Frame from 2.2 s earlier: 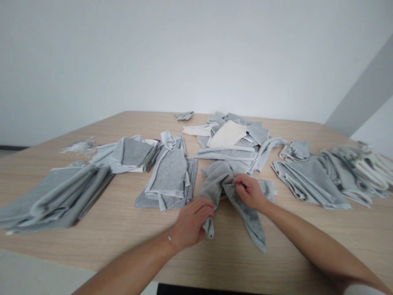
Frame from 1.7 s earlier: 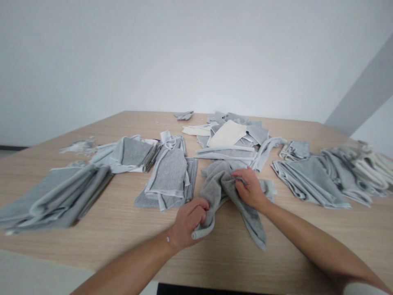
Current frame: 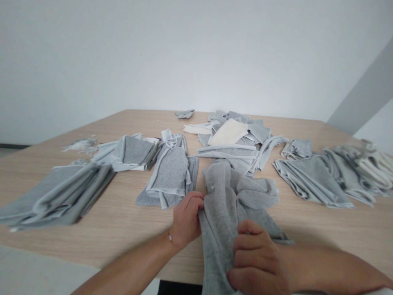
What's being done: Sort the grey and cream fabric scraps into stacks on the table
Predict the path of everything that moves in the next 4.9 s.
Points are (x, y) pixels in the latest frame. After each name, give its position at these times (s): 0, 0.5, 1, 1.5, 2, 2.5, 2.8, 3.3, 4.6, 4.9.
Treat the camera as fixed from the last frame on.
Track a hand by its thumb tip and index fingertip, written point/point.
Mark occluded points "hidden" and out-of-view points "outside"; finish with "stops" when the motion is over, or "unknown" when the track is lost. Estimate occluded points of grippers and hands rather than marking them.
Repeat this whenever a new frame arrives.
large grey fabric scrap: (236, 215) (235, 215) (238, 209) stops
left hand: (202, 207)/(203, 212) (202, 209)/(199, 216) (205, 212)/(205, 218) (218, 229)/(223, 223) (217, 211)/(218, 203) (217, 215)/(217, 214) (215, 213)/(212, 218) (205, 200)/(203, 202) (204, 197)/(200, 200) (202, 198)/(198, 202)
right hand: outside/(228, 285) (233, 288)/(223, 281) (213, 254)/(203, 220) (211, 255)/(208, 239) (209, 254)/(218, 246) (208, 259)/(219, 249) (208, 261)/(219, 251) (209, 265)/(217, 252) (209, 269)/(217, 254) (209, 269)/(218, 255)

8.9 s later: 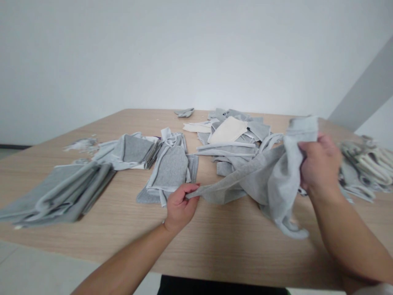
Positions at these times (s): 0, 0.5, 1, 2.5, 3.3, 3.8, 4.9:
large grey fabric scrap: (265, 177) (255, 192) (253, 210) stops
left hand: (197, 192)/(198, 189) (193, 189)/(194, 188) (200, 188)/(200, 195) (212, 203)/(217, 201) (214, 206)/(219, 197) (209, 200)/(214, 202) (204, 195)/(209, 196)
right hand: (300, 144)/(300, 138) (269, 160)/(264, 157) (238, 176)/(241, 186) (215, 204)/(212, 195) (218, 205)/(214, 205) (222, 207)/(227, 209) (218, 213)/(224, 207)

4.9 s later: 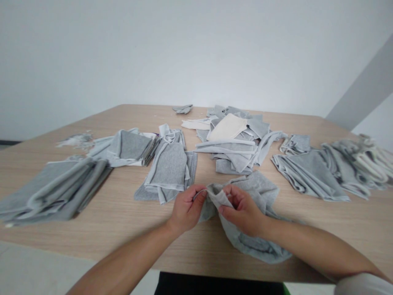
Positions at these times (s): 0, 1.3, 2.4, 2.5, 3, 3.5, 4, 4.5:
large grey fabric scrap: (254, 205) (257, 203) (252, 211) (252, 211) (238, 212) (236, 231) (247, 227) (252, 214)
left hand: (204, 193)/(209, 193) (212, 211)/(213, 187) (218, 226)/(229, 212) (218, 222)/(229, 212) (203, 201)/(209, 203) (196, 202)/(199, 207) (201, 209)/(210, 202) (190, 187)/(195, 180)
right hand: (218, 210)/(224, 204) (213, 209)/(221, 194) (244, 248)/(245, 245) (244, 254)/(245, 251) (248, 260)/(252, 261) (258, 245)/(266, 242) (267, 220)/(278, 221) (294, 204)/(300, 209)

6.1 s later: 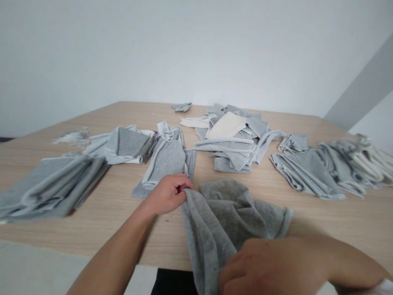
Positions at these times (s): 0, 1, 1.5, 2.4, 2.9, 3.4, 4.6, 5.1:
large grey fabric scrap: (228, 223) (216, 217) (225, 221) (243, 208) (248, 201) (249, 199) (253, 203) (251, 204)
left hand: (187, 193)/(191, 195) (190, 180)/(193, 175) (193, 188)/(200, 180) unknown

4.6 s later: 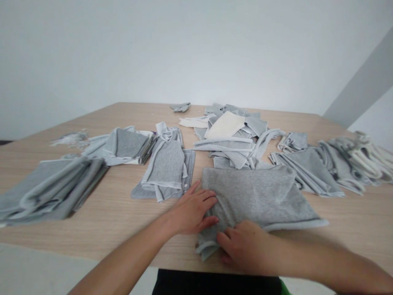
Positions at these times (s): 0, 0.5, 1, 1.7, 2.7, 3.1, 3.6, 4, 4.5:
large grey fabric scrap: (252, 202) (250, 203) (242, 206) (239, 205) (244, 188) (242, 186) (243, 190) (244, 183) (243, 187)
left hand: (217, 221)/(219, 204) (213, 212)/(215, 202) (205, 203)/(213, 199) (206, 204)/(214, 200) (208, 213)/(215, 199) (205, 203)/(210, 201) (202, 199)/(204, 199) (196, 187)/(201, 187) (195, 188)/(199, 184)
right hand: (220, 262)/(221, 245) (220, 270)/(221, 254) (231, 176)/(231, 175) (209, 174)/(212, 169) (226, 149)/(229, 149) (228, 148)/(230, 148) (228, 155)/(229, 159) (232, 146)/(230, 147) (242, 152)/(235, 153)

